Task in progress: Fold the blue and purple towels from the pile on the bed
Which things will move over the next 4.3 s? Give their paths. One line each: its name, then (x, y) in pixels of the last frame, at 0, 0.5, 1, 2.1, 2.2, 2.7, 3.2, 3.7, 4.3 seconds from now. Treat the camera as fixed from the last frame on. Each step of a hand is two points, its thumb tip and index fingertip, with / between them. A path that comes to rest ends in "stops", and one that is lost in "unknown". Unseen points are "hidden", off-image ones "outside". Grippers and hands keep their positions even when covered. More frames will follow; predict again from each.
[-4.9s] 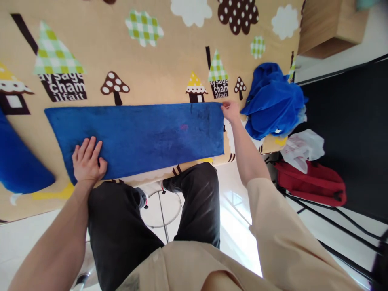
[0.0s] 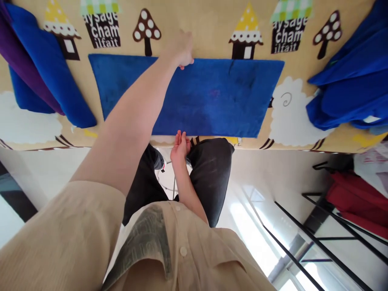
blue towel: (187, 97) (186, 98) (185, 97) hidden hidden hidden (145, 179) outside (168, 72)
left hand: (192, 62)/(186, 63) (188, 52)/(190, 46) (187, 47)/(193, 43) unknown

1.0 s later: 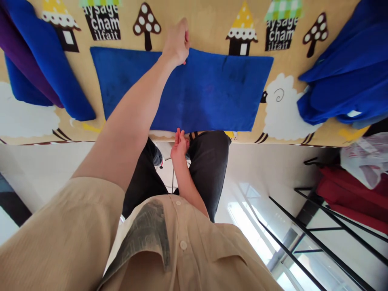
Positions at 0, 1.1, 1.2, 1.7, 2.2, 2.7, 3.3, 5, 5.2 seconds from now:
blue towel: (184, 91) hidden hidden hidden (144, 173) outside (167, 66) (167, 89) (167, 89)

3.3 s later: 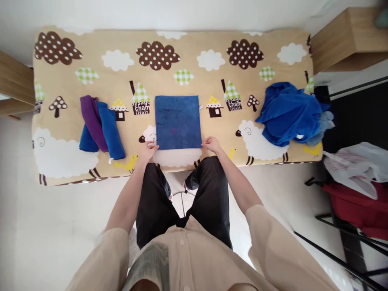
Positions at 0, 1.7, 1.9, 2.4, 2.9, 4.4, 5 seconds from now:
blue towel: (178, 122) (178, 134) (178, 134) (178, 132) (178, 131) (177, 140) (177, 140)
left hand: (158, 146)/(155, 143) (156, 115)/(155, 113) (158, 112)/(155, 112) (160, 110)/(154, 110) (164, 110)/(157, 104) (186, 210)/(186, 204) (164, 179)/(163, 174)
right hand: (202, 145)/(207, 142) (192, 112)/(196, 111) (191, 109)/(195, 110) (194, 105)/(195, 105) (194, 106)/(196, 102) (189, 188)/(190, 178) (203, 170)/(198, 167)

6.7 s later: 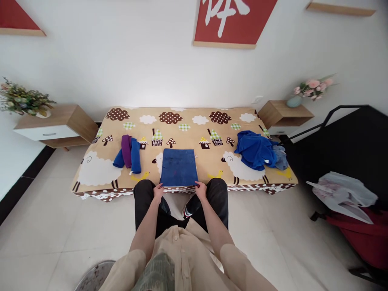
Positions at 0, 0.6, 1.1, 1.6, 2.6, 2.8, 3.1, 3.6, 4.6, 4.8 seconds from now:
left hand: (165, 188)/(163, 183) (165, 185)/(164, 180) (165, 175)/(164, 174) (165, 179)/(164, 178) stops
right hand: (197, 187)/(194, 182) (197, 182)/(196, 179) (196, 175)/(196, 175) (197, 174)/(197, 175) (198, 175)/(198, 175) (200, 175)/(200, 176) (198, 175)/(198, 179) (197, 176)/(200, 177) (195, 182)/(196, 176) (197, 180)/(196, 176)

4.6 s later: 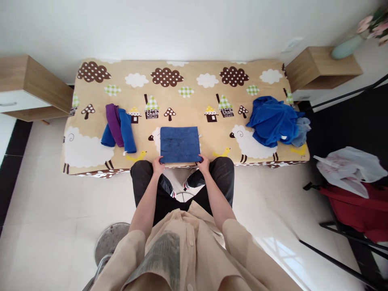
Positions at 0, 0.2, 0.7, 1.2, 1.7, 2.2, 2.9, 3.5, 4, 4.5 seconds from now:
left hand: (163, 163)/(163, 157) (161, 162)/(162, 156) (161, 156)/(162, 157) (162, 158)/(162, 161) (163, 155)/(163, 159) (163, 159)/(162, 159) (165, 158)/(165, 157) (163, 161)/(164, 156) (162, 155)/(162, 157) (162, 154)/(162, 158)
right hand: (197, 161)/(197, 155) (200, 159)/(198, 154) (199, 153)/(199, 155) (200, 154)/(200, 158) (199, 152)/(199, 156) (199, 155)/(201, 157) (198, 156)/(198, 155) (199, 158)/(199, 154) (199, 152)/(200, 154) (199, 151)/(200, 156)

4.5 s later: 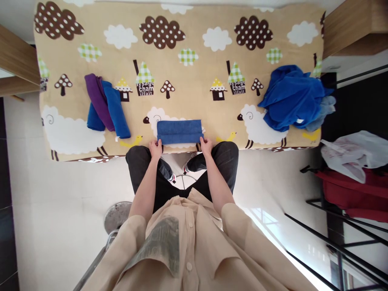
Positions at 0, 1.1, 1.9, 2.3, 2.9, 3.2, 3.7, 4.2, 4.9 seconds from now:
blue towel: (179, 132) (180, 137) (180, 137) (180, 135) (181, 134) (181, 136) (178, 136) (140, 127) (94, 130)
left hand: (159, 140)/(159, 143) (158, 144)/(161, 143) (162, 146)/(161, 140) (160, 141)/(159, 144) (160, 137)/(159, 143) (160, 138)/(157, 139) (165, 136)/(160, 136) (123, 126)/(122, 120) (77, 130)/(76, 121)
right hand: (200, 136)/(201, 141) (201, 140)/(200, 140) (199, 144)/(200, 138) (198, 137)/(200, 138) (200, 134)/(201, 139) (201, 135)/(205, 130) (197, 139)/(193, 133) (158, 141)/(159, 139) (111, 142)/(114, 140)

